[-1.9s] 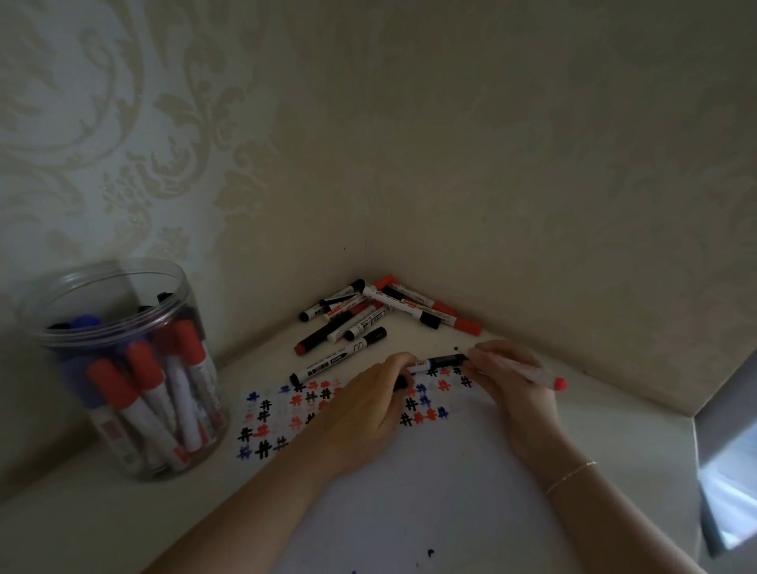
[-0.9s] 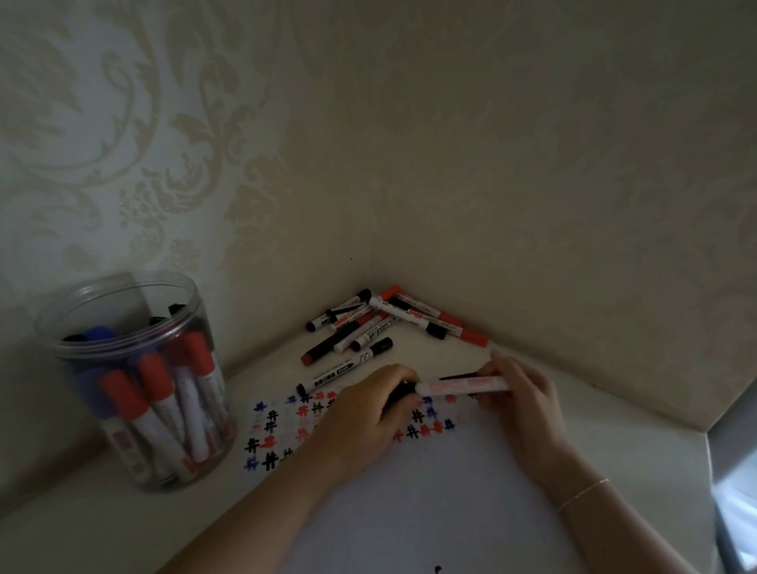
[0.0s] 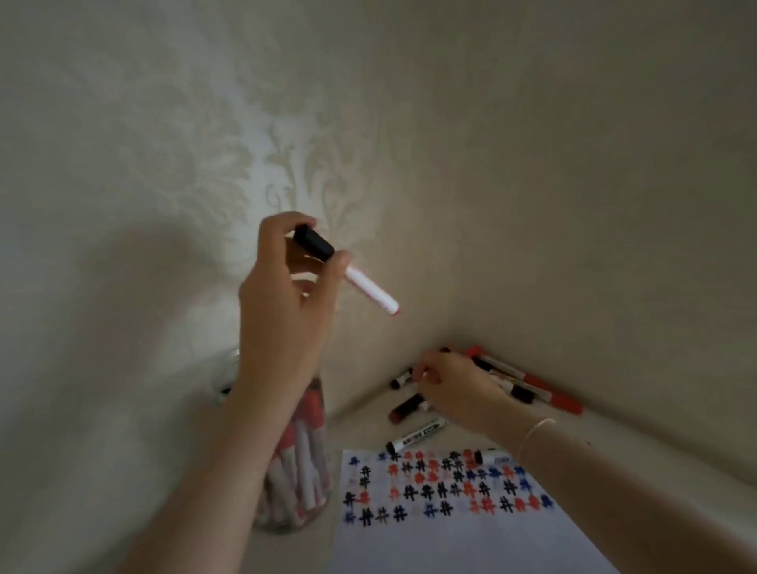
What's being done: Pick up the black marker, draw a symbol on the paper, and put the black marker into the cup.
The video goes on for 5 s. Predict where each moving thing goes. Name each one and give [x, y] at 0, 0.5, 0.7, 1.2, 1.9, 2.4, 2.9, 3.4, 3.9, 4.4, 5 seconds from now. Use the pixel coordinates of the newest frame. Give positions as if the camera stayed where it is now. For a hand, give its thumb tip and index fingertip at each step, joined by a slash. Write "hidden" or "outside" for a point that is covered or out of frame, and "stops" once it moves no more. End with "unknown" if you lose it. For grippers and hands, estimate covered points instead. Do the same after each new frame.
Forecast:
white marker with red end and black cap: [349, 271] [266, 314] [296, 371] [298, 463] stops
white marker with black cap: [419, 434] [378, 362] [375, 334] [375, 349] [484, 367] [518, 408] [646, 428] [632, 450] [633, 449] [627, 449] [681, 457]
left hand: [347, 252]/[323, 223] [264, 270]/[259, 238] [307, 336]/[287, 308] [318, 342]/[270, 403] [466, 389]/[479, 387] [505, 428]/[503, 422] [489, 434]/[495, 409] [583, 549]/[561, 460] [580, 547]/[558, 460] [581, 548]/[559, 460] [506, 429]/[507, 420]
right hand: [418, 371]/[416, 381] [373, 373]/[378, 359] [369, 324]/[386, 321] [371, 331]/[385, 332] [444, 363]/[460, 380] [492, 395]/[500, 408] [566, 409]/[591, 422] [583, 456]/[608, 470] [582, 459]/[611, 472] [580, 460]/[609, 474] [599, 425]/[626, 451]

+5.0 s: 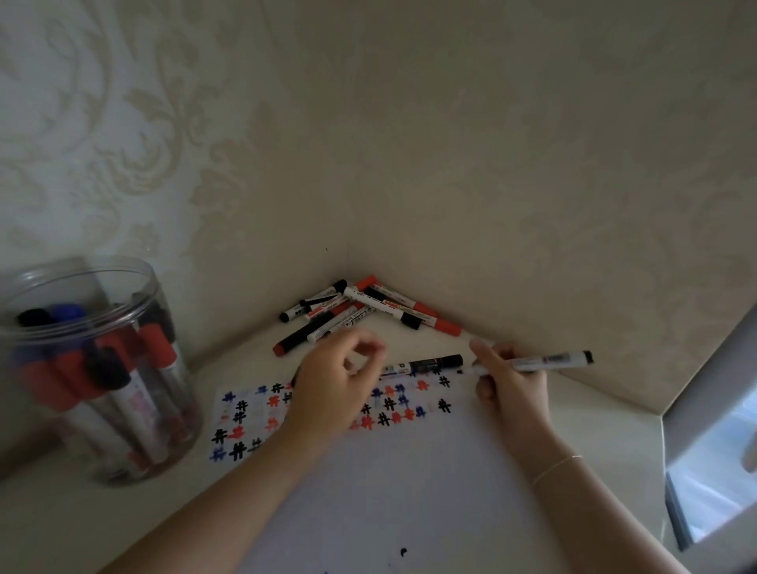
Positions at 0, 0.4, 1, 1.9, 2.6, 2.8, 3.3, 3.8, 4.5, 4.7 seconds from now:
white marker with black cap: [530, 363] [503, 365] [461, 369] [434, 382] [395, 319] [305, 212] [48, 223] [132, 298] [164, 392] [164, 392]
black marker with red cap: [307, 330] [307, 330] [307, 330] [307, 330] [307, 330] [307, 330] [307, 330] [277, 273] [306, 265] [339, 251]
left hand: [386, 353]/[388, 344] [315, 357]/[305, 356] [403, 384]/[409, 370] [408, 377]/[404, 403] [371, 315]/[365, 343] [271, 172]/[256, 185] [37, 106]/outside [141, 238]/[105, 242] [193, 191]/[189, 241] [343, 287]/[332, 269]
right hand: [470, 343]/[489, 363] [485, 341]/[483, 349] [460, 352]/[463, 371] [464, 349]/[481, 378] [420, 264]/[443, 302] [368, 187]/[368, 223] [298, 343]/[288, 325] [262, 272]/[267, 267] [313, 218]/[315, 218] [353, 216]/[350, 222]

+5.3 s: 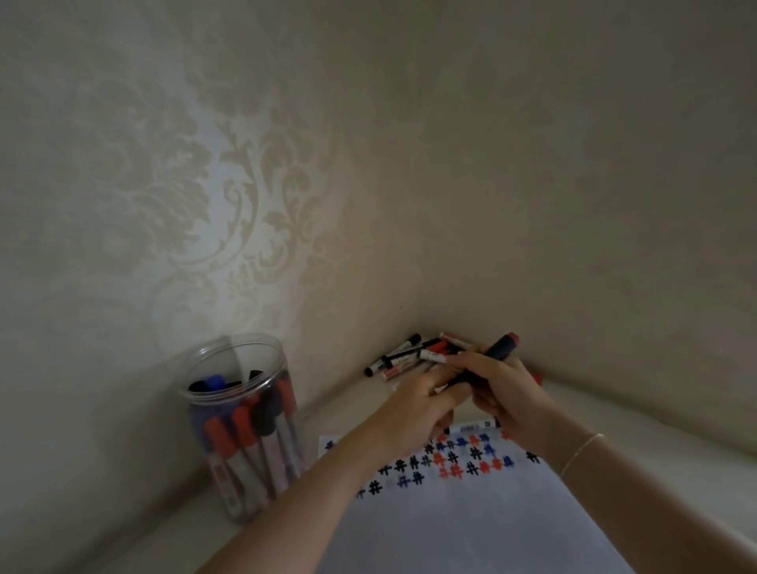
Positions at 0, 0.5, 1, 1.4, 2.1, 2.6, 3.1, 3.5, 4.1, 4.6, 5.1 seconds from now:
black marker with red cap: [479, 363] [547, 358] [599, 400] [572, 405] [584, 402] [587, 404] [581, 404] [577, 403] [616, 401] [604, 405] [561, 381]
left hand: [467, 382]/[480, 369] [410, 392]/[431, 357] [553, 468]/[540, 420] [554, 485]/[532, 424] [554, 486]/[532, 425] [556, 486]/[535, 426] [555, 485]/[534, 424] [556, 485]/[537, 422] [505, 405]/[501, 393] [405, 407]/[400, 407] [479, 410]/[470, 396]
right hand: [448, 359]/[461, 370] [522, 340]/[521, 350] [559, 404]/[571, 412] [543, 413]/[560, 425] [548, 412]/[568, 422] [552, 413]/[571, 419] [544, 412]/[569, 422] [537, 407]/[570, 421] [565, 390]/[587, 412] [582, 385]/[576, 389] [537, 365]/[545, 380]

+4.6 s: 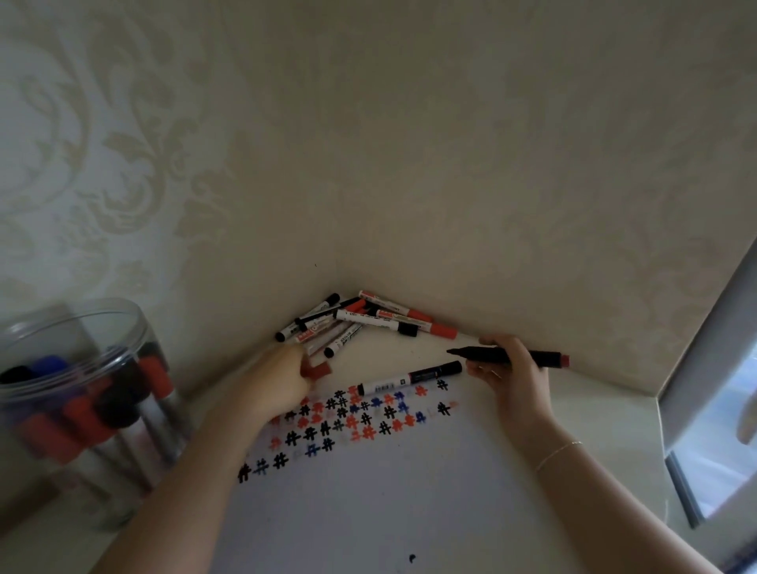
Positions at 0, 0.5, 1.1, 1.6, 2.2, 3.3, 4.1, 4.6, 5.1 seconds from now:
black marker with red cap: [509, 356] [471, 337] [443, 334] [376, 344] [373, 330] [35, 294] [133, 371] [141, 375] [141, 375]
half-black, half-white marker: [409, 379] [409, 379] [409, 379] [409, 379] [409, 379] [230, 317] [253, 328] [330, 287] [354, 314]
left hand: [318, 374]/[312, 374] [392, 373]/[383, 359] [398, 356]/[403, 348] [360, 311]/[352, 355] [350, 305]/[354, 342] [55, 236]/outside [141, 328]/[118, 344] [305, 325]/[309, 310] [323, 346]/[345, 335]
right hand: [490, 339]/[485, 343] [450, 322]/[456, 337] [422, 318]/[429, 337] [396, 315]/[413, 348] [393, 292]/[411, 329] [218, 295]/[214, 290] [249, 295]/[262, 296] [284, 288]/[308, 297] [316, 319]/[329, 328]

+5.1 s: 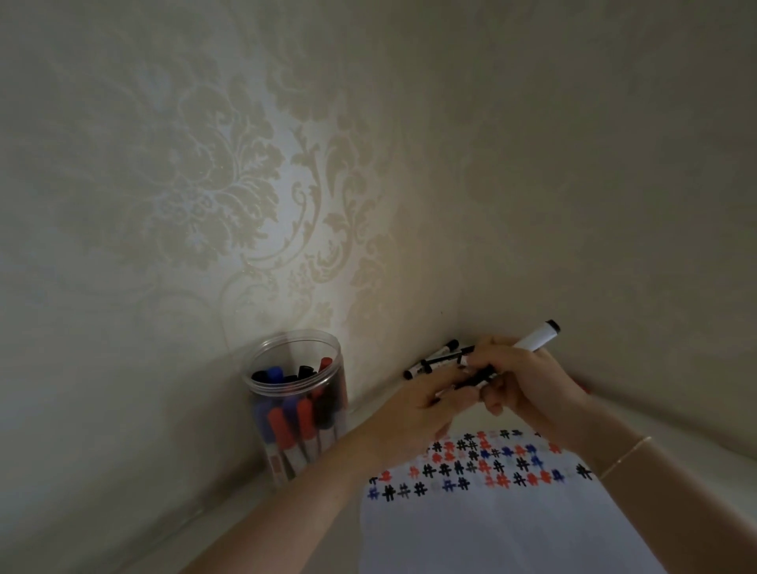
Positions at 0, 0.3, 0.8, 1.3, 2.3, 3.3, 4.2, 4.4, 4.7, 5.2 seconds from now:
half-black, half-white marker: [503, 357] [548, 365] [565, 384] [484, 446] [470, 452] [491, 458] [477, 457] [482, 457] [479, 453] [486, 455]
left hand: [475, 383]/[493, 376] [440, 406]/[450, 373] [411, 535]/[394, 438] [447, 566]/[415, 461] outside/[414, 459] [403, 508]/[410, 457] [403, 501]/[396, 502] stops
right hand: [465, 358]/[480, 368] [517, 355]/[522, 370] [519, 370]/[518, 377] [434, 465]/[445, 476] [423, 474]/[432, 485] [428, 439]/[437, 464] [430, 471]/[441, 485] [430, 473]/[439, 490] [435, 470]/[447, 481] [432, 470]/[449, 488]

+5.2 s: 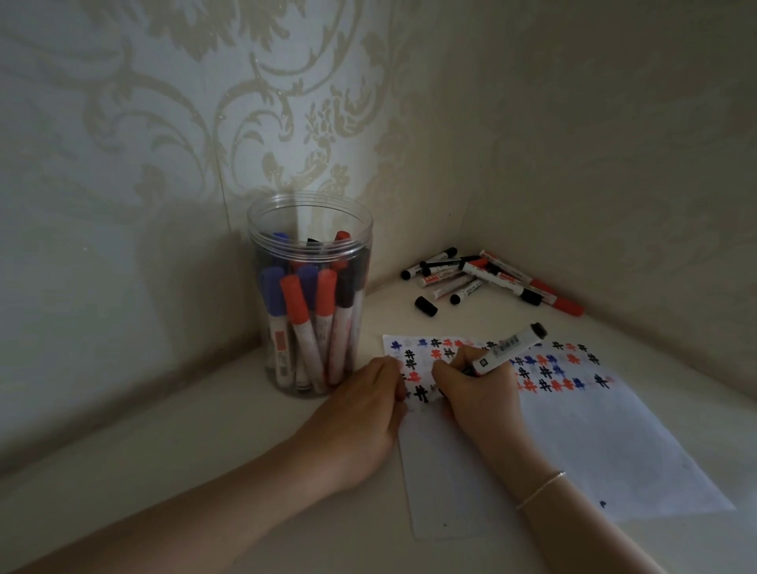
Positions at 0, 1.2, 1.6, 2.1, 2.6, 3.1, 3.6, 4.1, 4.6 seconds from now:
half-black, half-white marker: [490, 360] [549, 315] [614, 295] [593, 280] [566, 267] [536, 235] [331, 80] [345, 172] [322, 169]
white marker with black cap and lettering: [470, 289] [470, 289] [470, 289] [470, 289] [470, 289] [470, 289] [470, 289] [468, 246] [459, 227]
left hand: [411, 392]/[406, 392] [425, 302]/[437, 295] [510, 318]/[512, 308] [536, 298]/[531, 294] [574, 237]/[528, 271] [520, 190]/[497, 223] [369, 19]/[323, 20] [371, 108]/[337, 116] [341, 103]/[316, 114]
right hand: [437, 368]/[454, 386] [520, 303]/[520, 305] [584, 281]/[589, 286] [558, 267]/[572, 284] [604, 237]/[589, 275] [584, 206]/[605, 257] [470, 292]/[453, 271] [438, 248]/[454, 232] [476, 202]/[471, 212]

